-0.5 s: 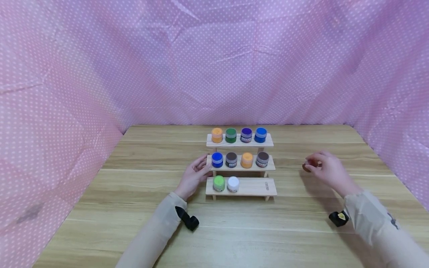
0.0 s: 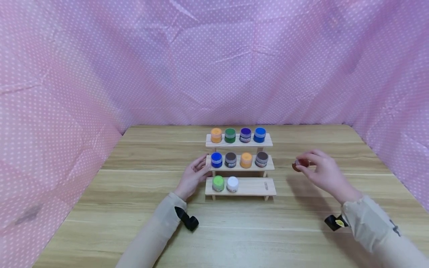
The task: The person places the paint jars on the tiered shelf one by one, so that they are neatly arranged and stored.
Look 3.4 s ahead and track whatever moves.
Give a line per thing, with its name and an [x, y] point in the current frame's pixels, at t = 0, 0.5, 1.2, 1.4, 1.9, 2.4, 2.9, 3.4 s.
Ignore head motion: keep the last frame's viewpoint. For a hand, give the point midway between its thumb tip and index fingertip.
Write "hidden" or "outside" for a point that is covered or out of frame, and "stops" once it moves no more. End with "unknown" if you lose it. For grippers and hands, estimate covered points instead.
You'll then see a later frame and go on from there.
dark red paint jar: [300, 165] [284, 167] [253, 179] [250, 181] [248, 183] stops
right hand: [298, 165] [282, 169] [248, 184] [245, 186] stops

